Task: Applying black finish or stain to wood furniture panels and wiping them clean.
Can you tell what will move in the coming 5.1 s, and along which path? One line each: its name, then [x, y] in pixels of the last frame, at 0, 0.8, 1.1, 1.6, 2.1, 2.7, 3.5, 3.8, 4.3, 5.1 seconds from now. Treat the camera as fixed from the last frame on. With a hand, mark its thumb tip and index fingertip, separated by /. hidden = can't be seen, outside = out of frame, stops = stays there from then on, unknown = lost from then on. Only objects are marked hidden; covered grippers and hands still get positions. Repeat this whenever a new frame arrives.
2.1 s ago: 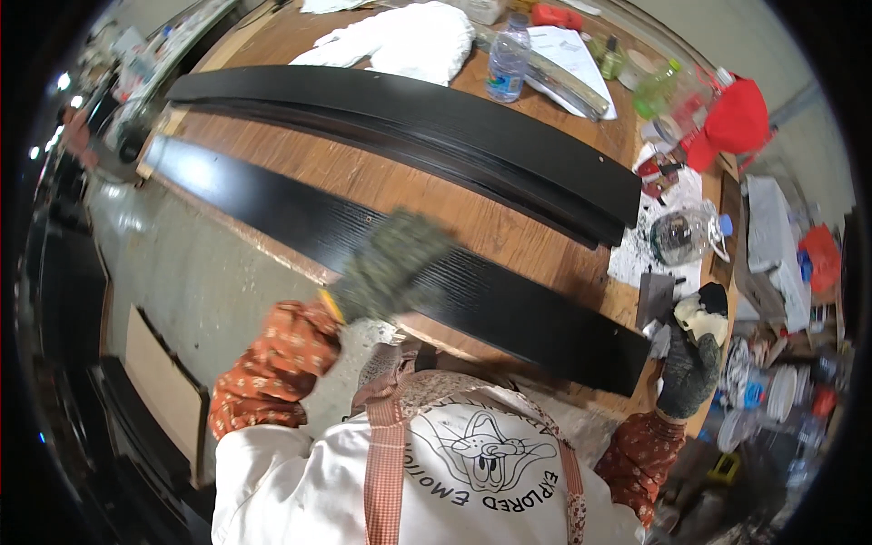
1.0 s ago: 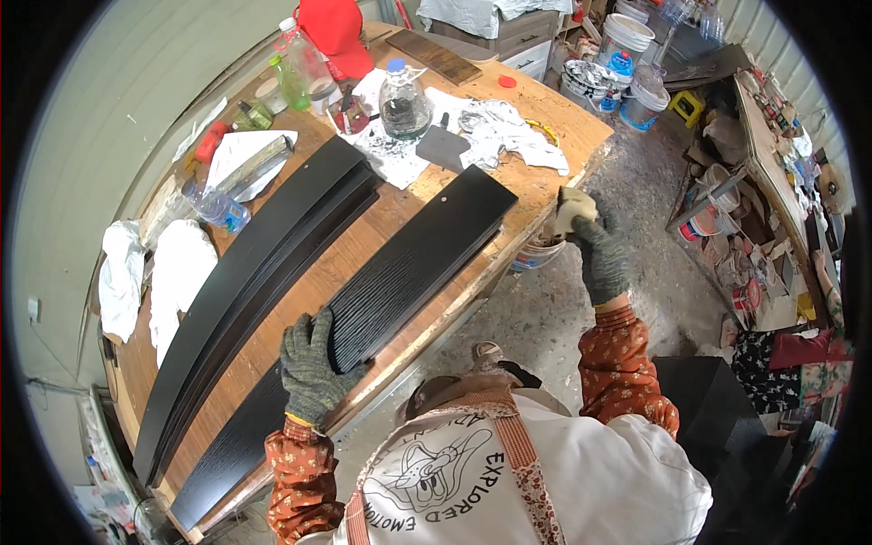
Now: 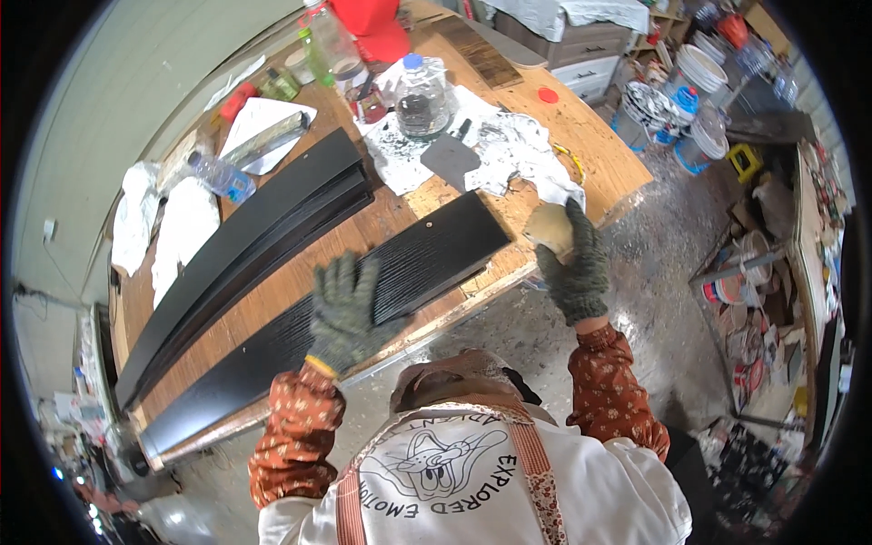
yellow sanding sponge: [548, 226] [533, 182] [466, 167] [375, 195] [324, 210] [302, 212] [231, 249] [241, 228] [238, 230] [209, 342]
long black wood-grain panel: [320, 324] [320, 324] [320, 324] [320, 324] [320, 324] [320, 324] [335, 243] [338, 233] [338, 239] [349, 218]
left hand: [405, 321]/[371, 260] [425, 277]/[397, 230] [361, 290]/[326, 262] [323, 318]/[289, 298] [315, 323]/[286, 306] [302, 331]/[281, 327] [294, 297]/[269, 275] [291, 303]/[266, 274] [284, 315]/[268, 285] [292, 268]/[284, 253]
right hand: [543, 247]/[570, 201] [534, 199]/[552, 154] [465, 182]/[476, 142] [378, 208]/[374, 167] [329, 217]/[324, 185] [302, 215]/[299, 190] [238, 255]/[223, 230] [248, 232]/[232, 208] [244, 235]/[230, 211] [215, 337]/[197, 342]

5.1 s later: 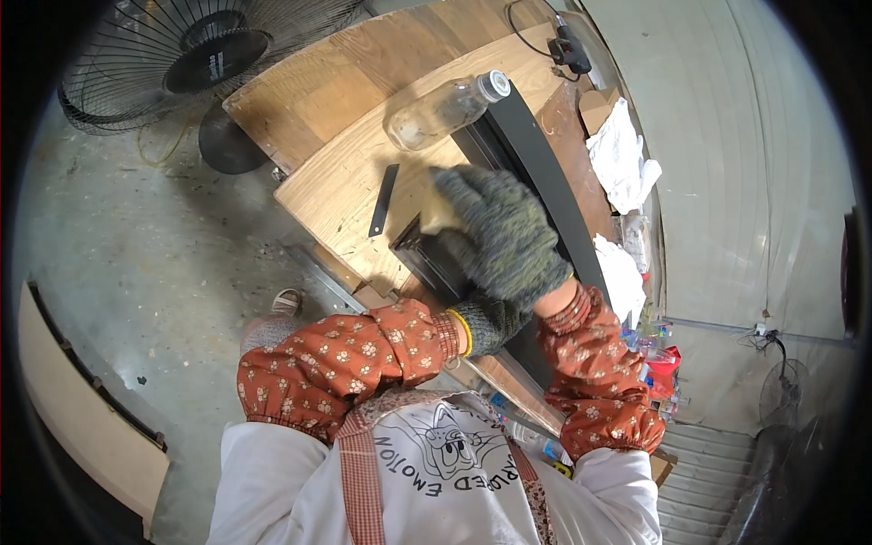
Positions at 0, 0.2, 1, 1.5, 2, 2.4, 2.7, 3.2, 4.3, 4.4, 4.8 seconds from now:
yellow sanding sponge: [439, 207] [470, 173] [459, 189] [471, 228] [462, 217] [514, 236] [552, 251] [567, 402] [597, 430] [605, 425] [615, 438]
left hand: [504, 319]/[519, 301] [490, 325]/[522, 296] [503, 331]/[518, 312] [481, 313]/[502, 303] [488, 334]/[505, 315] [445, 336]/[467, 314] [442, 332]/[476, 311] [490, 332]/[532, 325] [548, 383]/[579, 363] [553, 389]/[582, 370] [571, 408]/[597, 390]
right hand: [450, 228]/[440, 167] [475, 194]/[475, 137] [467, 218]/[470, 154] [478, 264]/[480, 212] [467, 249]/[473, 192] [454, 271]/[465, 220] [516, 260]/[535, 224] [546, 403]/[572, 403] [578, 431]/[598, 429] [585, 427]/[605, 424] [603, 439]/[618, 439]

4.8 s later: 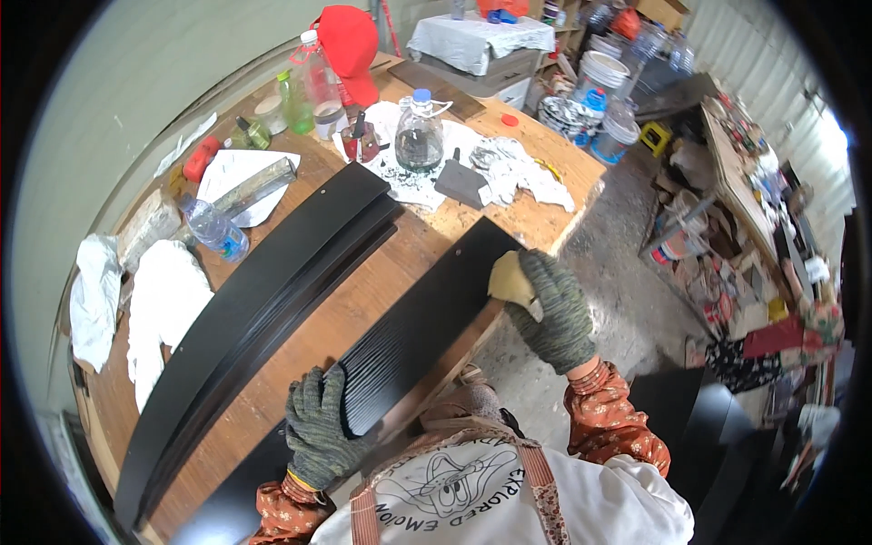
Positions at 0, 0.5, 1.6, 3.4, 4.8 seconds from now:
yellow sanding sponge: [511, 279] [523, 176] [399, 187] [383, 223] hidden
stained white rag: [519, 170] [519, 170] [519, 170] [316, 369] [254, 467]
left hand: [376, 431]/[334, 371] [395, 400]/[342, 361] [358, 457]/[311, 434] [321, 381]/[298, 353] [269, 504]/[225, 484]
right hand: [513, 306]/[524, 255] [533, 189]/[528, 151] [413, 178]/[416, 156] [440, 337]/[388, 295] [392, 355]/[336, 285]

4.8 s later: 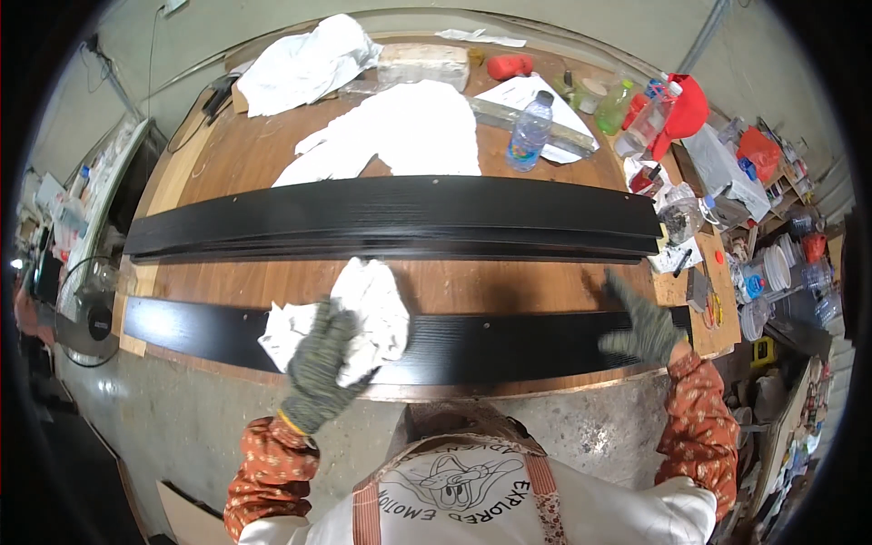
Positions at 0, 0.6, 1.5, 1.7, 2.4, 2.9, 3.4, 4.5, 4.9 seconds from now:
stained white rag: [347, 320] [256, 351] [291, 346] [294, 348] [302, 334] [327, 334] [373, 314] [183, 300] [144, 304]
small plastic bottle with blue label: [530, 132] [525, 127] [342, 318] [309, 322] [367, 329] [473, 181] [538, 137] [523, 150] [523, 150]
left hand: [368, 368]/[350, 317] [243, 372]/[239, 346] [254, 369]/[255, 333] [256, 375]/[253, 338] [268, 358]/[274, 328] [335, 348]/[258, 346] [427, 348]/[409, 311] [194, 304]/[192, 288] [158, 310]/[156, 295]
right hand: [605, 343]/[615, 268] [516, 125]/[520, 121] [365, 298]/[318, 288] [344, 310]/[288, 300] [394, 320]/[355, 300] [464, 229]/[456, 163] [531, 149]/[536, 133] [454, 393]/[440, 305] [385, 393]/[355, 311]

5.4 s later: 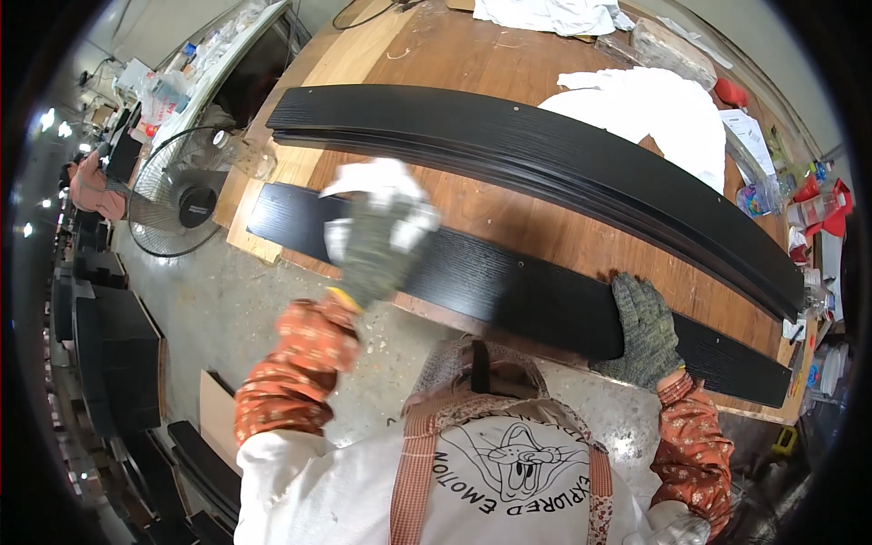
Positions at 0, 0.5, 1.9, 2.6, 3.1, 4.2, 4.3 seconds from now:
stained white rag: [380, 207] [299, 202] [442, 174] [340, 185] [298, 219] [266, 201] [285, 181]
left hand: [418, 238]/[424, 200] [342, 218]/[328, 200] [339, 227]/[319, 183] [390, 277]/[392, 252] [401, 271]/[400, 247] [390, 275]/[394, 254] [391, 281]/[395, 259]
right hand: [597, 365]/[618, 282] [598, 359]/[622, 281] [445, 200]/[454, 169] [363, 211]/[348, 195] [318, 225]/[299, 226] [273, 219]/[266, 196] [287, 188]/[298, 173]

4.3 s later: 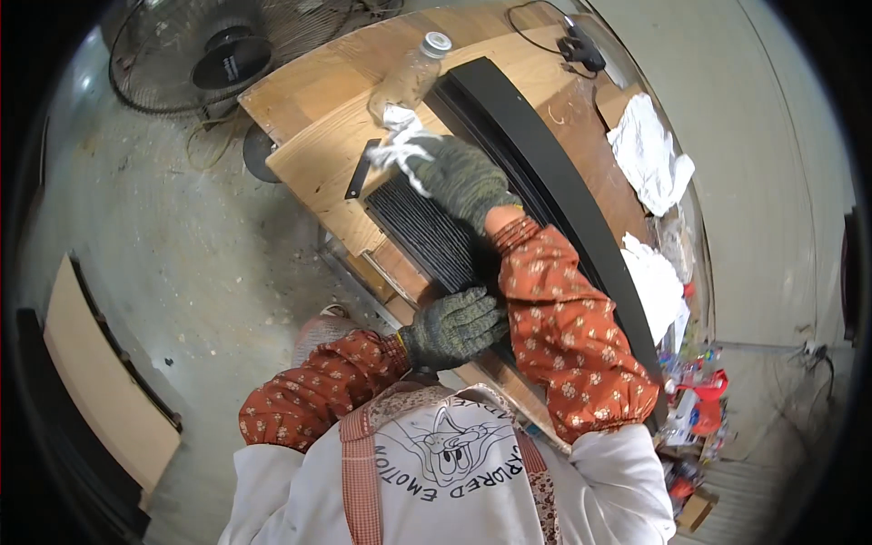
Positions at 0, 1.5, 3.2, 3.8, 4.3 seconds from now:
stained white rag: [405, 147] [593, 435] [627, 459] [625, 421] [639, 462]
long black wood-grain panel: [501, 352] [526, 365] [558, 395] [554, 391] [563, 406]
left hand: [474, 340]/[499, 328] [424, 227]/[457, 194] [537, 395]/[566, 378] [540, 414]/[579, 360] [560, 402]/[602, 381]
right hand: [414, 165]/[419, 149] [561, 425]/[585, 416] [625, 459]/[628, 457] [615, 431]/[615, 425] [641, 459]/[646, 457]

